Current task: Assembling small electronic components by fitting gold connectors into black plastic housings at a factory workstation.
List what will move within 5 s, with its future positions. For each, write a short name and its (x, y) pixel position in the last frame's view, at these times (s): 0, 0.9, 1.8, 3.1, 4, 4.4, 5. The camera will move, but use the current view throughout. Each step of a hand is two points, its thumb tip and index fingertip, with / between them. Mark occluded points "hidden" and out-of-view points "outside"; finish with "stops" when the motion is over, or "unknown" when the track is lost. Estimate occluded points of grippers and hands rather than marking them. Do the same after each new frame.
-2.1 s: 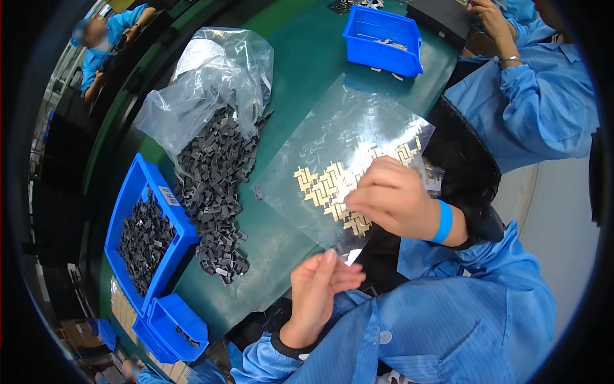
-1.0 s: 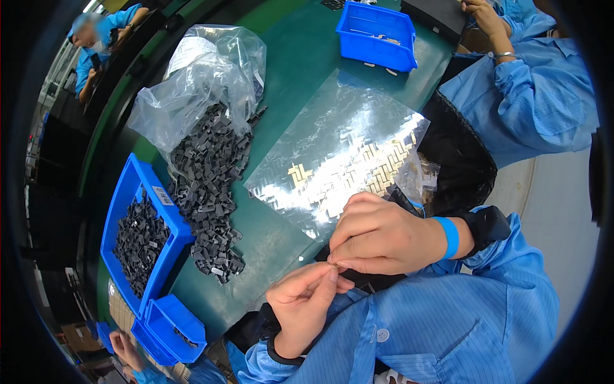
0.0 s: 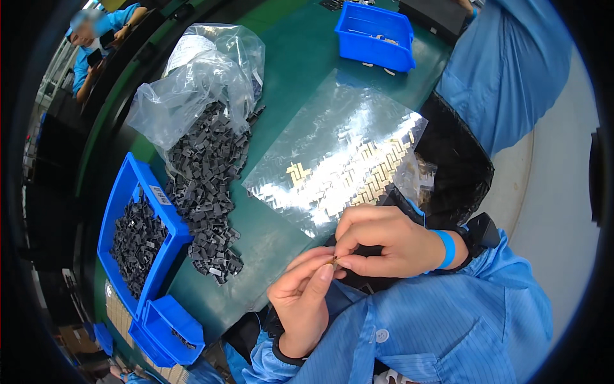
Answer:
small gold and black flex connector: (335, 261) (307, 260) (325, 253) (312, 249) stops
left hand: (328, 272)/(331, 258) (308, 270)/(306, 259) (310, 261)/(301, 248) (305, 266)/(325, 252) (320, 273)/(308, 248) stops
right hand: (346, 266)/(346, 257) (444, 179)/(451, 178) (334, 251)/(339, 244) (331, 280)/(330, 244) (335, 252)/(332, 250) (330, 255)/(330, 253) (329, 258)/(334, 252)

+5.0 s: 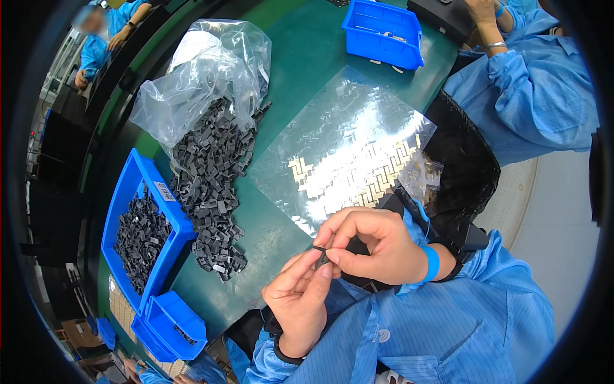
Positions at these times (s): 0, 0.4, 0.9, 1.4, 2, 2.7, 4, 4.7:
small gold and black flex connector: (320, 250) (320, 253) (318, 261) (329, 269) (321, 270) hidden hidden hidden
small black plastic housing: (321, 259) (320, 259) (316, 264) (329, 271) (320, 271) hidden hidden hidden
small gold and black flex connector: hidden hidden hidden hidden hidden hidden (325, 195) (323, 260)
left hand: (328, 273)/(316, 250) (320, 270)/(316, 254) (321, 275)/(294, 248) (332, 279)/(309, 243) (309, 280)/(313, 258) (115, 257)/(94, 248) (325, 247)/(280, 222) (324, 265)/(333, 256)
right hand: (333, 259)/(339, 253) (332, 262)/(338, 258) (330, 264)/(334, 249) (337, 276)/(342, 272) (329, 278)/(336, 264) (355, 253)/(349, 248) (341, 206)/(342, 201) (336, 265)/(335, 257)

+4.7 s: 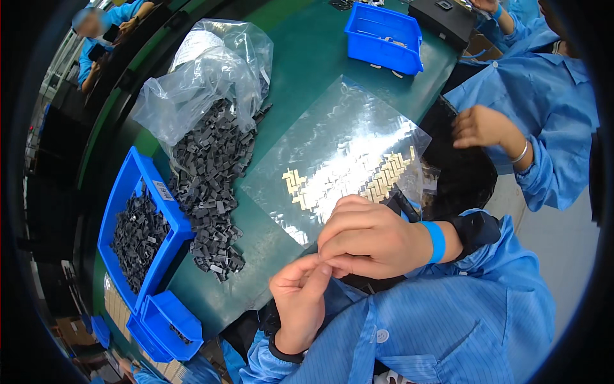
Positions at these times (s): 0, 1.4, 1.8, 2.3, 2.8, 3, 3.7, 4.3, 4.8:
small gold and black flex connector: (321, 260) (318, 257) (324, 261) (320, 260) (303, 261) (355, 234) (324, 212) (335, 210) (345, 209)
left hand: (323, 265)/(331, 257) (317, 266)/(315, 257) (321, 269)/(317, 260) (315, 266)/(317, 258) (301, 272)/(299, 264) (319, 288)/(318, 282) (309, 261)/(289, 245) (241, 188)/(232, 181) (224, 198)/(218, 192)
right hand: (335, 265)/(334, 257) (336, 264)/(333, 256) (335, 266)/(323, 263) (328, 266)/(320, 260) (453, 168)/(455, 164) (375, 239)/(371, 233) (337, 228)/(338, 229) (372, 213)/(379, 211) (358, 215)/(363, 209)

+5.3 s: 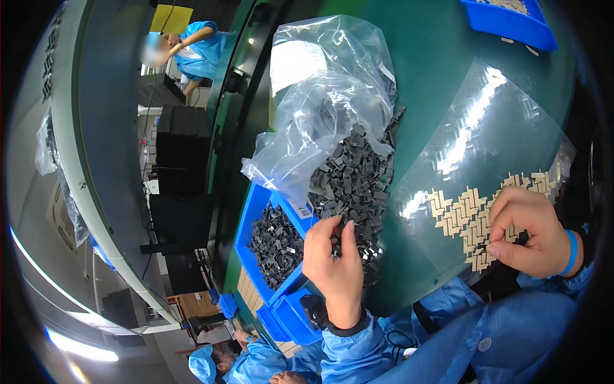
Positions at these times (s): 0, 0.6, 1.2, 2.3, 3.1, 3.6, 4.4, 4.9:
small gold and black flex connector: (483, 246) (492, 252) (450, 267) (450, 280) (450, 282) (451, 285) (449, 309) (448, 304)
small black plastic housing: (341, 226) (396, 302) (454, 300) (449, 287) (449, 290) (449, 291) (447, 312) (447, 306)
left hand: (349, 227)/(338, 222) (384, 315)/(389, 284) (443, 308)/(446, 285) (444, 306)/(443, 285) (443, 306)/(445, 286) (442, 305)/(443, 287) (447, 314)/(444, 284) (452, 309)/(446, 284)
right hand: (483, 255)/(491, 251) (490, 269)/(495, 263) (464, 289)/(469, 284) (444, 309)/(450, 303) (439, 318)/(445, 311) (437, 325)/(442, 317) (456, 318)/(457, 315) (452, 313)/(466, 304)

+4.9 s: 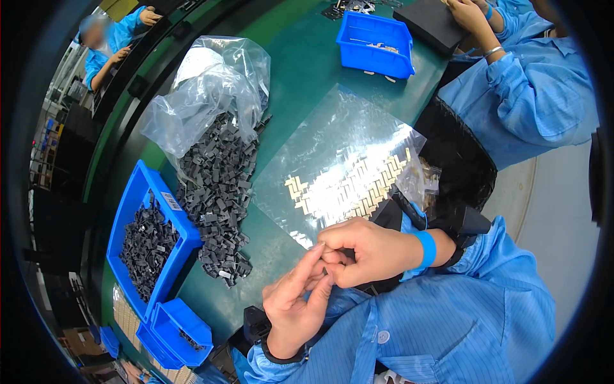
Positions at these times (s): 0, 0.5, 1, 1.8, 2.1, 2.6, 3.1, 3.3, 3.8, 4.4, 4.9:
small gold and black flex connector: hidden hidden hidden hidden hidden (303, 206) (315, 216) (311, 241) (320, 251) stops
left hand: (332, 278)/(316, 246) (327, 282)/(304, 249) (315, 276)/(329, 254) (265, 270)/(249, 241) (310, 232)/(289, 213) (318, 227)/(303, 211) (304, 249)/(256, 233) (311, 254)/(318, 240) (327, 262)/(328, 251) (321, 266)/(326, 259) (316, 262)/(321, 255)
right hand: (332, 277)/(343, 266) (330, 261)/(335, 276) (320, 250)/(332, 254) (358, 249)/(365, 252) (348, 245)/(357, 247) (311, 221)/(322, 227) (328, 249)/(337, 252) (329, 270)/(338, 269) (329, 257)/(339, 258) (339, 248)/(346, 250) (339, 268)/(345, 267)

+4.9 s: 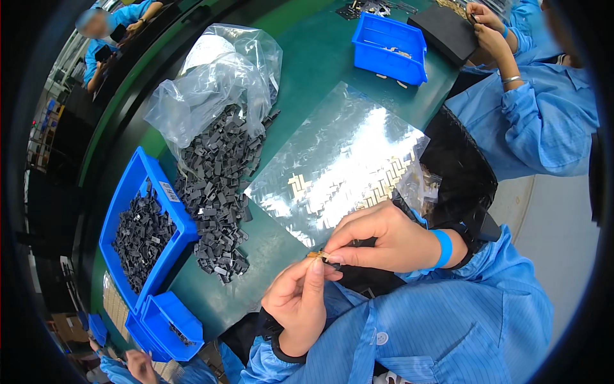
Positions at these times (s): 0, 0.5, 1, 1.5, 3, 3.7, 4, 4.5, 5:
small gold and black flex connector: (319, 255) (316, 255) (316, 254) (309, 253) (327, 213) (311, 233) (316, 252) (314, 245) (315, 245)
left hand: (318, 266)/(322, 259) (308, 266)/(307, 259) (316, 268)/(316, 258) (303, 264)/(312, 256) (248, 224)/(241, 211) (304, 274)/(287, 241) (312, 272)/(297, 243) (293, 261)/(298, 239) (300, 266)/(306, 246)
right hand: (342, 275)/(347, 273) (337, 278)/(342, 276) (331, 287)/(334, 283) (370, 268)/(370, 265) (355, 252)/(353, 248) (329, 282)/(329, 274) (326, 291)/(325, 283) (319, 291)/(319, 283) (319, 297)/(319, 288)

